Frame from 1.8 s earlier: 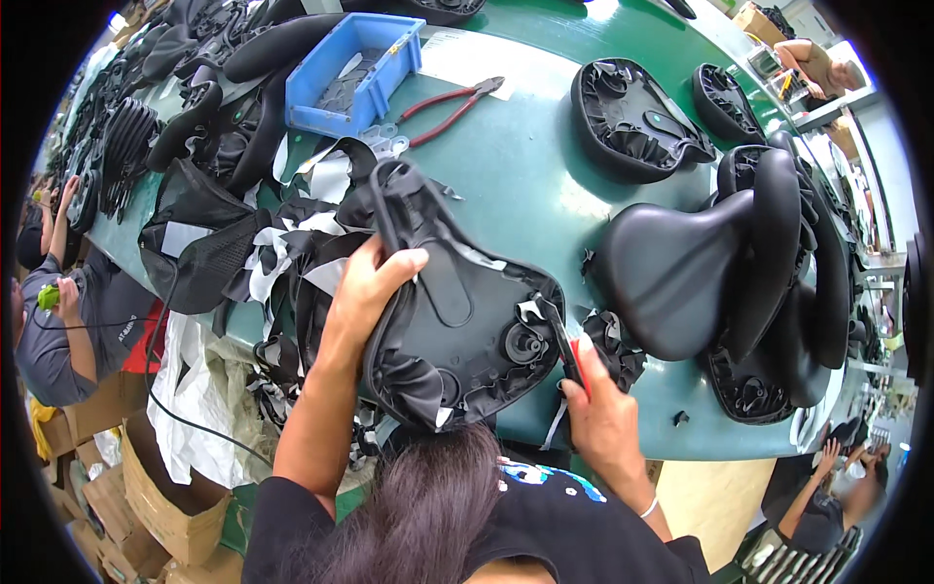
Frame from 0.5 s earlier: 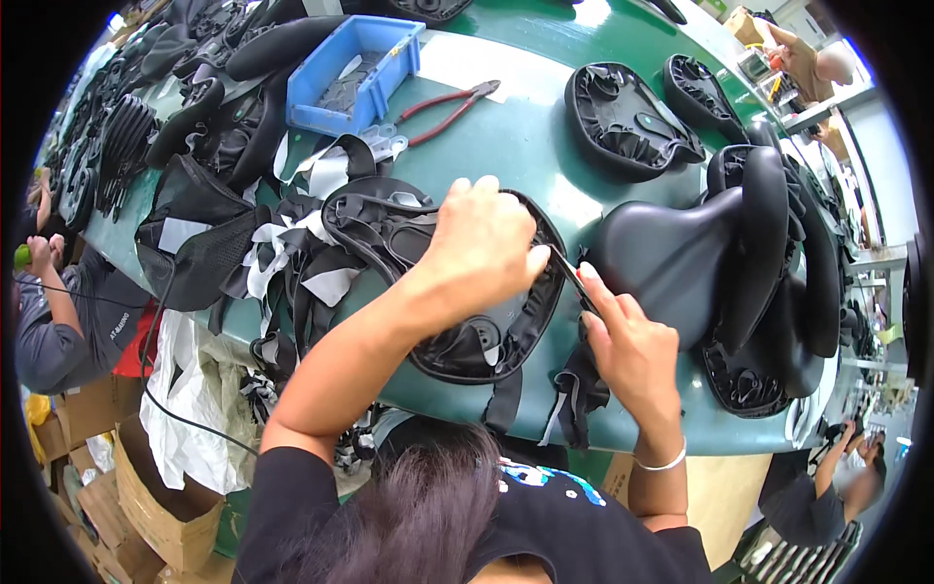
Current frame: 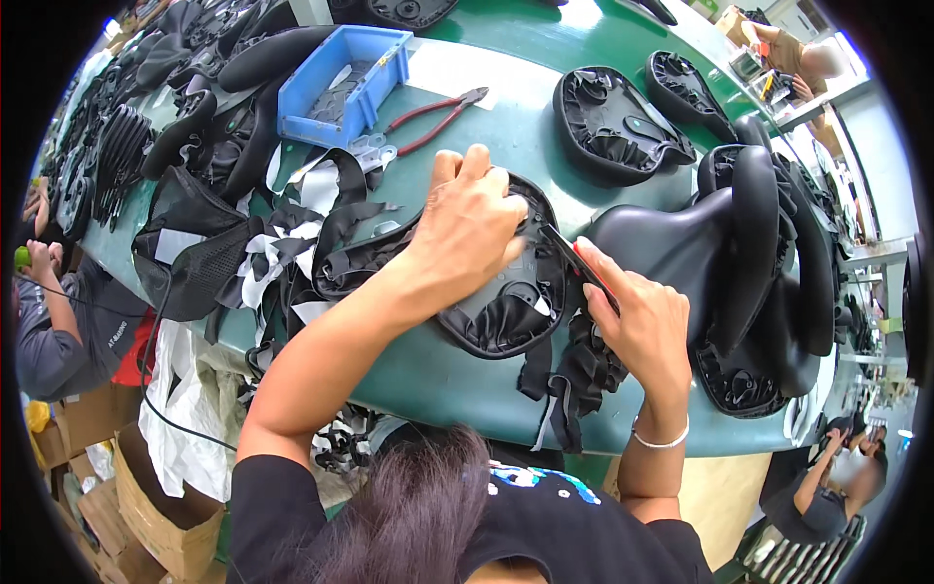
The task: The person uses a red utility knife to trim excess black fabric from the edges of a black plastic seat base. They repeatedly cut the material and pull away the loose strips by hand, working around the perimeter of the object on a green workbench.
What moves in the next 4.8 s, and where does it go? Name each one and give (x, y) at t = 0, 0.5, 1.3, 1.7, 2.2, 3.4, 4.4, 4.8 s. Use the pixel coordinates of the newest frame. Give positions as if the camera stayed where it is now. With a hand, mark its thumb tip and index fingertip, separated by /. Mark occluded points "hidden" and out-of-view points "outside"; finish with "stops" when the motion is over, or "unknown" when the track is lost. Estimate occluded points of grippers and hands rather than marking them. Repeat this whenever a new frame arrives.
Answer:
red utility knife: (582, 266) (561, 269) (607, 398) (706, 276) (655, 96) (575, 350) (601, 319) (583, 346)
black bicycle seat: (467, 285) (488, 350) (510, 364) (471, 305) outside hidden hidden hidden
black bicycle seat: (686, 93) (686, 93) (686, 93) (686, 93) (641, 70) (464, 311) (485, 325) (485, 330)
black fabric strip: hidden (411, 263) (527, 223) hidden hidden hidden hidden hidden
left hand: (522, 214)/(502, 211) (403, 219)/(456, 255) (460, 90)/(488, 115) (455, 212)/(457, 202) (539, 288)/(521, 280) (453, 219)/(453, 219) (548, 303)/(518, 305) (503, 250)/(511, 246)
right hand: (597, 296)/(590, 249) (607, 286)/(571, 254) (601, 418)/(613, 370) (671, 288)/(698, 263) (652, 87)/(660, 97) (580, 385)/(581, 336) (602, 345)/(612, 288) (587, 375)/(597, 327)

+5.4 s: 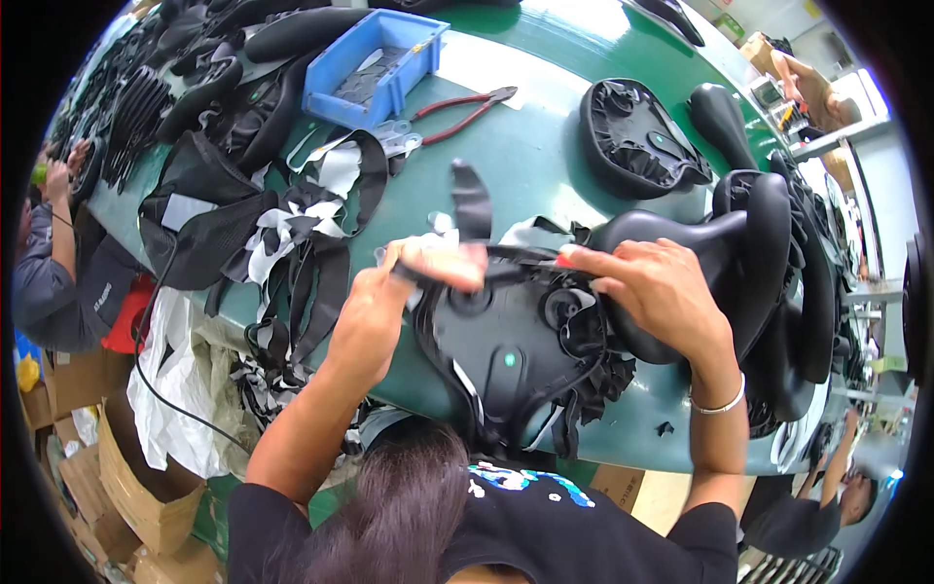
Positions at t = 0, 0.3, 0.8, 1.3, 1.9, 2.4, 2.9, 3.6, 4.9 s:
red utility knife: (562, 261) (598, 323) (627, 300) (580, 373) (622, 247) (599, 210) (606, 295) (683, 68) (736, 277)
black bicycle seat: (508, 343) (496, 351) (503, 305) (509, 297) (468, 300) (518, 300) (522, 313) outside outside
black bicycle seat: (719, 121) (719, 121) (719, 121) (719, 121) (719, 121) (719, 121) (719, 121) (666, 61) (630, 187)
black fabric strip: (416, 272) (209, 282) (505, 142) stops
left hand: (408, 240)/(460, 271) (126, 227)/(162, 200) (469, 349)/(453, 303) (491, 386)/(458, 301) (445, 360)/(423, 294) (537, 406)/(531, 400) (543, 216)/(537, 214) (562, 54)/(595, 91) (617, 287)/(626, 152)
right hand: (606, 284)/(580, 248) (624, 355)/(610, 306) (622, 324)/(617, 278) (564, 397)/(596, 354) (599, 287)/(628, 239) (573, 242)/(587, 197) (607, 343)/(616, 284) (680, 49)/(690, 56) (742, 251)/(700, 174)

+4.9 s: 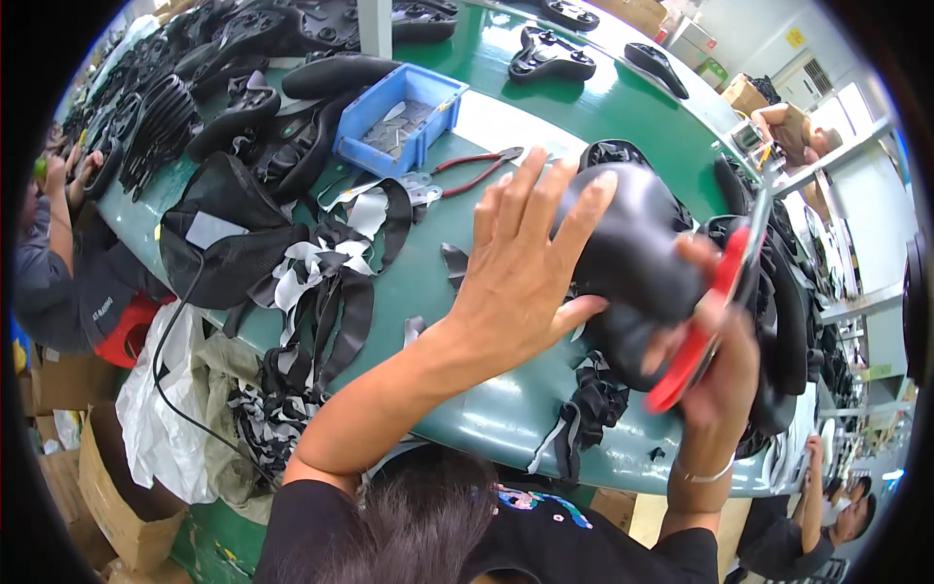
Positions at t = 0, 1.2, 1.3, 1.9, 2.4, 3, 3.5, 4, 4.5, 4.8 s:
red utility knife: (712, 307) (578, 433) (602, 380) (598, 336) (581, 398) (572, 444) (628, 376) (564, 310) (602, 325) (588, 324)
black bicycle seat: (628, 241) (469, 367) (466, 368) (484, 372) (496, 379) (492, 396) (489, 374) (488, 357) stops
left hand: (619, 318)/(630, 216) (437, 289)/(441, 285) (433, 294)/(433, 287) (536, 358)/(523, 349) (478, 250)/(492, 260) (516, 334)/(487, 335) (489, 310)/(459, 320) (478, 291)/(450, 300) (481, 292)/(459, 283) (553, 333)/(547, 322)
right hand: (714, 285)/(683, 228) (561, 450)/(588, 403) (559, 409)/(597, 357) (575, 365)/(597, 310) (590, 433)/(594, 385) (569, 468)/(584, 422) (603, 396)/(610, 344) (555, 336)/(572, 299) (572, 345)/(578, 320) (577, 346)/(596, 306)

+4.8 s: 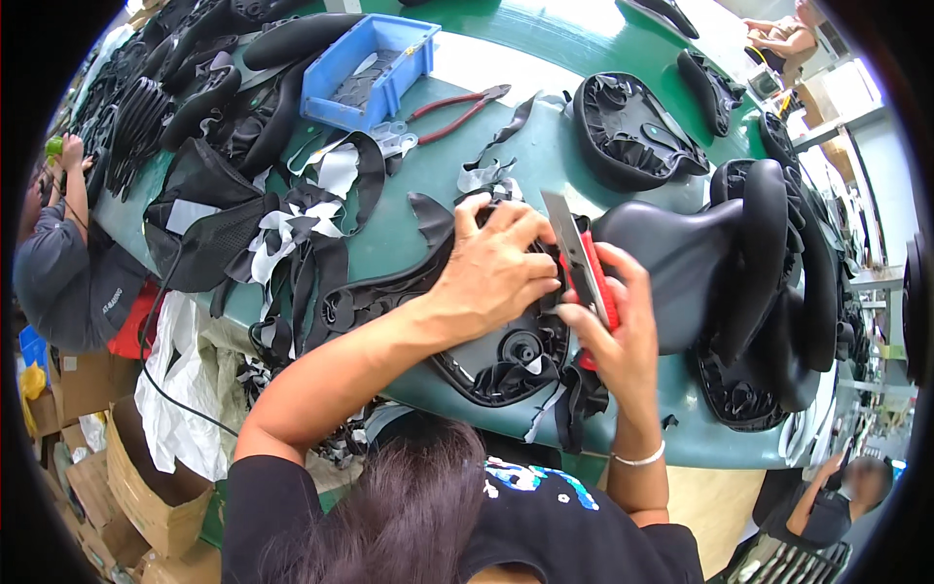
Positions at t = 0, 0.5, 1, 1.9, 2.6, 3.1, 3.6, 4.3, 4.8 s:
red utility knife: (587, 277) (583, 354) (572, 292) (585, 416) (701, 62) (668, 74) (644, 189) (598, 320) (598, 305)
black bicycle seat: (479, 321) (477, 314) (483, 360) (478, 366) (481, 97) outside outside stops
black bicycle seat: (708, 88) (708, 88) (708, 88) (708, 88) (708, 88) (662, 20) (533, 78) (481, 287) (464, 313)
black fabric strip: hidden (516, 246) (398, 268) (370, 165) hidden hidden hidden hidden hidden
left hand: (548, 287)/(541, 275) (510, 207)/(498, 216) (304, 175)/(322, 225) (354, 196)/(369, 197) (427, 86)/(434, 111) (524, 196)/(513, 180) (527, 132)/(495, 57) (491, 202)/(481, 199) (431, 241)/(424, 235)
right hand: (575, 302)/(596, 256) (596, 391)/(596, 341) (611, 328)/(582, 283) (580, 435)/(611, 382) (678, 37)/(689, 44) (656, 83)/(670, 80) (633, 167)/(607, 152) (604, 354)/(587, 308) (578, 339)/(615, 282)

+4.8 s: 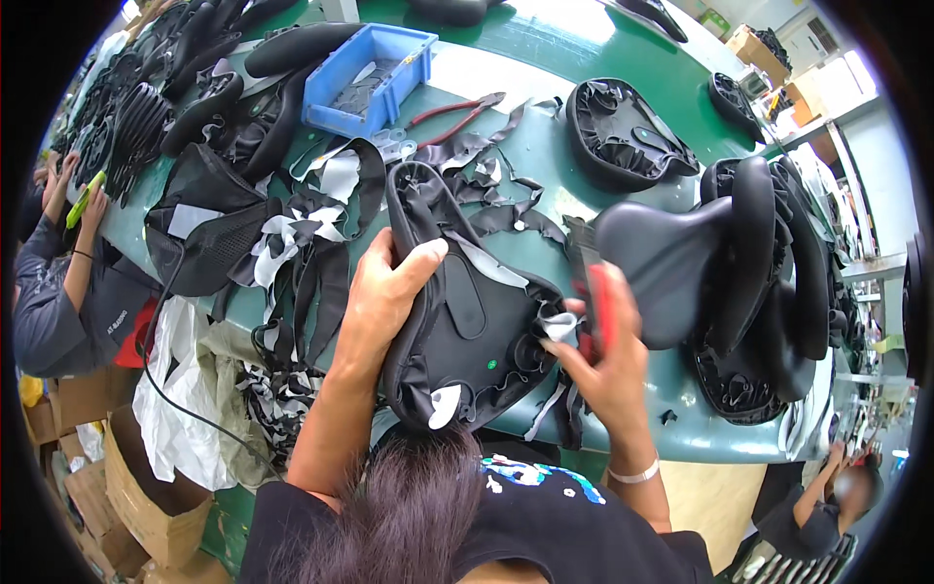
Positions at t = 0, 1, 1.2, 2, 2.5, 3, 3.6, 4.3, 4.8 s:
red utility knife: (595, 302) (572, 366) (586, 291) (603, 327) (625, 303) (579, 393) (618, 268) (595, 339) (669, 21)
black bicycle seat: (464, 314) (487, 317) (479, 301) (501, 338) (507, 311) (523, 299) (479, 301) (486, 291) outside
black fabric strip: hidden (476, 261) (539, 219) (308, 249) hidden hidden hidden hidden hidden
black fabric strip with white backing: hidden hidden hidden hidden hidden hidden (546, 255) (381, 106) (420, 128)
left hand: (433, 242)/(424, 238) (474, 193)/(482, 231) (533, 236)/(529, 207) (206, 179)/(252, 225) (473, 323)/(465, 290) (530, 346)/(466, 280) (549, 259)/(530, 209) (404, 157)/(409, 170) (527, 101)/(518, 110)
right hand: (577, 337)/(611, 279) (568, 391)/(583, 342) (588, 323)/(591, 277) (631, 358)/(615, 310) (621, 328)/(614, 278) (561, 407)/(590, 360) (607, 289)/(622, 247) (581, 346)/(606, 296) (651, 28)/(666, 34)

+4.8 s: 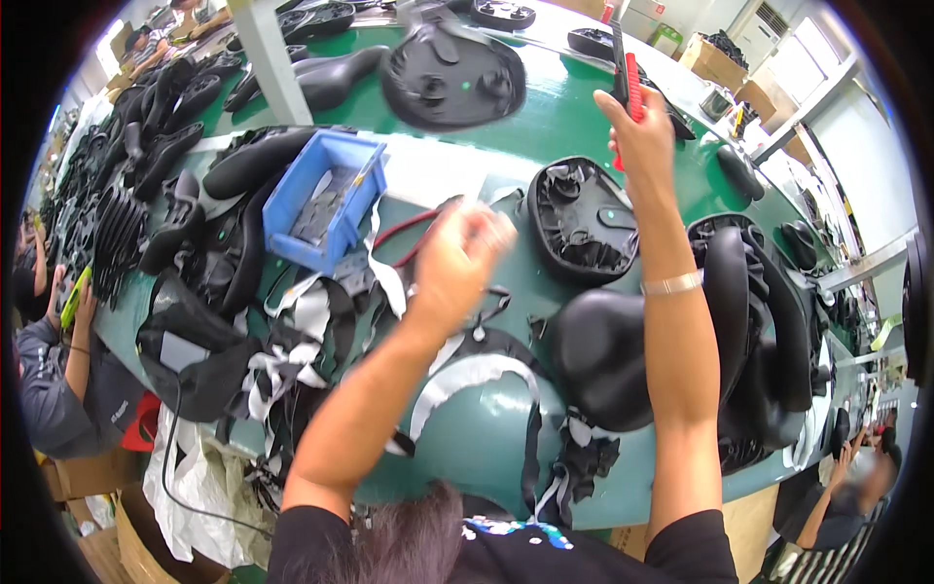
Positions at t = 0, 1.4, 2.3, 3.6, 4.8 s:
red utility knife: (626, 88) (582, 409) (586, 444) (551, 378) (594, 415)
black bicycle seat: (671, 117) (453, 409) (444, 455) (470, 407) (508, 449)
black fabric strip: hidden hidden hidden (432, 328) (479, 384)
left hand: (485, 220)/(477, 226) (438, 353)/(442, 335) (420, 413)/(380, 393) (400, 293)/(443, 299) (481, 405)/(464, 368)
right hand: (608, 102)/(624, 102) (566, 442)/(574, 395) (573, 468)/(591, 426) (567, 413)/(553, 371) (614, 443)/(597, 400)

